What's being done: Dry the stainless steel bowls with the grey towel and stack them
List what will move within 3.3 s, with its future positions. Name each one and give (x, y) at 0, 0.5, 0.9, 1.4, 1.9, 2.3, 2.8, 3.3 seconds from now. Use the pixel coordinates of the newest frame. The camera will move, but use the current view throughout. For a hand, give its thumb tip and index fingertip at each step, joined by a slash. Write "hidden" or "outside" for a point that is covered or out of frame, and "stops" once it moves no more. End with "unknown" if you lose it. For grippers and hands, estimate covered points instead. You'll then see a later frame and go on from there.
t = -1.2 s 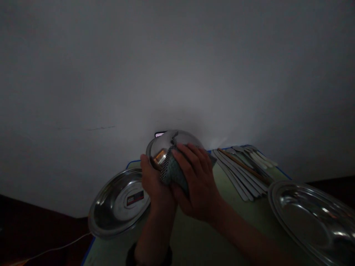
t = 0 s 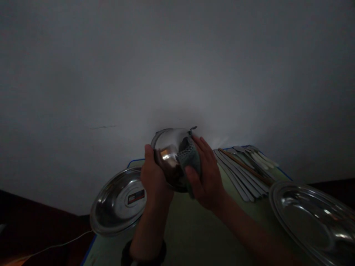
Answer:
grey towel: (189, 160) (208, 155) (186, 164) (193, 162) (219, 142) (214, 149) (217, 158) (202, 165)
steel bowl with round yellow sticker: (174, 159) (193, 167) (185, 167) (186, 167) (193, 188) (189, 183) (185, 156) (190, 200)
left hand: (149, 143)/(166, 153) (179, 143)/(181, 168) (167, 144)/(180, 159) (169, 143)/(179, 159) (186, 154)/(185, 182) (167, 151)/(169, 173) (151, 146)/(159, 151) (187, 164)/(190, 180)
right hand: (187, 167)/(191, 140) (207, 150)/(200, 137) (188, 166)/(182, 142) (192, 161)/(187, 137) (221, 139)/(214, 123) (208, 143)/(203, 152) (213, 142)/(205, 145) (193, 162)/(189, 167)

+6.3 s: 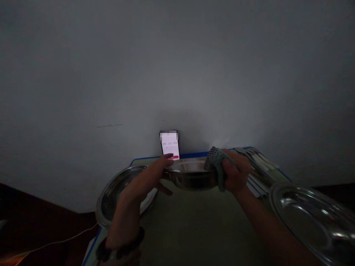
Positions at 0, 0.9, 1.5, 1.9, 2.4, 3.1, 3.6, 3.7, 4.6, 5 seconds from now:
grey towel: (217, 163) (206, 185) hidden hidden hidden hidden (213, 179) (213, 179) (205, 183) (189, 179)
steel bowl with round yellow sticker: (192, 173) (171, 164) (208, 182) (225, 194) (221, 207) (220, 217) (314, 231) (322, 236) hidden hidden
stack of nested steel bowls: (317, 223) (317, 223) (324, 229) (318, 228) (299, 232) (223, 211) (313, 221) (320, 226) (334, 233) (334, 233)
left hand: (174, 160)/(178, 158) (154, 155)/(157, 148) (194, 164)/(196, 161) (209, 170)/(212, 166) (210, 179)/(213, 176) (211, 186)/(210, 177) (289, 210)/(272, 194) (302, 218)/(281, 198) (188, 181)/(184, 178) (159, 191)/(154, 196)
right hand: (223, 158)/(226, 175) (209, 176)/(207, 172) (273, 183)/(262, 170) (301, 199)/(286, 189) (277, 191)/(270, 189) (227, 190)/(225, 177) (292, 182)/(286, 178) (299, 185)/(293, 183) (216, 189)/(213, 174) (195, 179)/(195, 170)

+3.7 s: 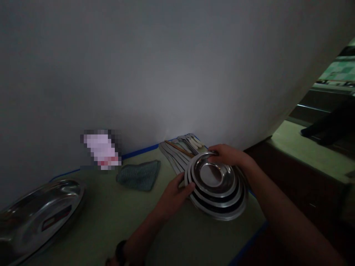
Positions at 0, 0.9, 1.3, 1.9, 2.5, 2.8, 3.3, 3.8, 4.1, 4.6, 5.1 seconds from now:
grey towel: (139, 176) (134, 183) (124, 183) (130, 175) (150, 154) (150, 154) (148, 153) (125, 151) (127, 160) (131, 165) (133, 163)
steel bowl with black rectangular label: (37, 222) (37, 222) (14, 233) (50, 196) (113, 189) (114, 196) (121, 195) (127, 200) (121, 212) (127, 214) (133, 219)
left hand: (197, 183)/(195, 173) (111, 187)/(112, 184) (77, 211)/(75, 219) (58, 202)/(56, 202) (101, 209)/(111, 211) (103, 234)/(117, 219) (107, 199)/(109, 182) (104, 188)/(109, 181) (106, 184)/(116, 182) (111, 192)/(110, 199) (114, 198)/(110, 207)
right hand: (209, 159)/(207, 159) (151, 183)/(151, 170) (135, 180)/(137, 171) (140, 171)/(142, 168) (155, 155)/(156, 156) (156, 155)/(156, 155) (152, 157)/(157, 152) (138, 158)/(141, 140) (145, 159)/(139, 144) (146, 166)/(145, 157) (150, 167)/(145, 161)

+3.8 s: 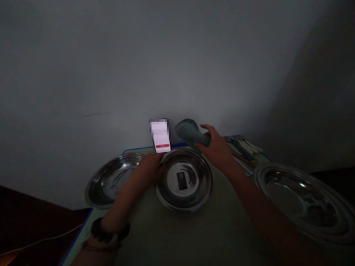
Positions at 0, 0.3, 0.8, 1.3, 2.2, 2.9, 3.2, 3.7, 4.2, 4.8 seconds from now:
grey towel: (191, 133) (192, 141) (191, 148) (195, 146) (201, 142) (179, 162) (175, 150) (186, 155) (196, 157) (190, 176)
steel bowl with black rectangular label: (184, 180) (183, 187) (186, 191) (190, 198) (192, 201) (191, 201) (191, 201) (191, 201) (191, 201) (192, 204)
left hand: (166, 163)/(167, 158) (171, 159)/(174, 161) (173, 168)/(169, 174) (173, 174)/(168, 180) (175, 176)/(169, 183) (168, 144)/(170, 143) (169, 150)/(160, 135) (177, 161)/(182, 146) (189, 176)/(191, 166) (173, 179)/(171, 181)
right hand: (197, 143)/(200, 127) (204, 145)/(198, 131) (200, 153)/(198, 144) (204, 155)/(200, 148) (199, 136)/(207, 134) (191, 137)/(192, 123) (188, 149)/(185, 139) (201, 151)/(197, 152) (210, 147)/(204, 150) (195, 175)/(190, 167)

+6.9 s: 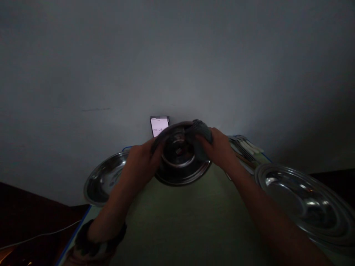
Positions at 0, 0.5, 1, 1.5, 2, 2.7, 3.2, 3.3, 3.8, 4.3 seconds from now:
grey towel: (200, 139) (200, 142) (201, 133) (200, 143) (205, 134) (190, 143) (197, 147) (195, 152) (201, 147) (195, 133)
steel bowl with black rectangular label: (181, 153) (182, 139) (181, 153) (185, 134) (179, 151) (182, 154) (180, 154) (181, 153) (185, 150) (183, 154)
left hand: (164, 143)/(164, 147) (168, 145)/(163, 138) (166, 149)/(169, 137) (172, 143)/(168, 135) (170, 147)/(167, 127) (168, 155)/(173, 140) (166, 148)/(170, 140) (168, 149)/(170, 141) (174, 155)/(167, 146) (168, 149)/(172, 139)
right hand: (198, 135)/(198, 135) (196, 142)/(194, 138) (196, 136)/(194, 135) (197, 137)/(195, 135) (199, 137)/(195, 135) (199, 148)/(183, 136) (194, 147)/(192, 150) (193, 148)/(191, 153) (199, 143)/(198, 147) (199, 141)/(186, 130)

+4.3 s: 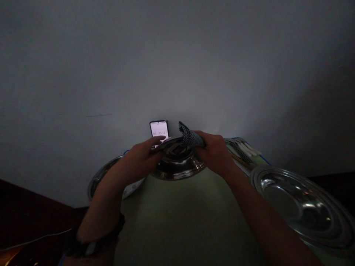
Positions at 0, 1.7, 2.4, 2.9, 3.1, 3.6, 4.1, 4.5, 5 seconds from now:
grey towel: (191, 137) (186, 149) (195, 145) (187, 143) (189, 140) (203, 132) (193, 143) (194, 138) (204, 126)
steel bowl with black rectangular label: (178, 158) (182, 184) (186, 129) (168, 166) (174, 168) (176, 140) (178, 130) (169, 157) (180, 143)
right hand: (195, 145)/(182, 134) (187, 153)/(186, 151) (191, 139)/(191, 137) (187, 146)/(184, 146) (186, 144)/(186, 144) (200, 130)/(197, 135) (191, 140)/(189, 138) (192, 139)/(189, 137) (201, 127)/(198, 131)

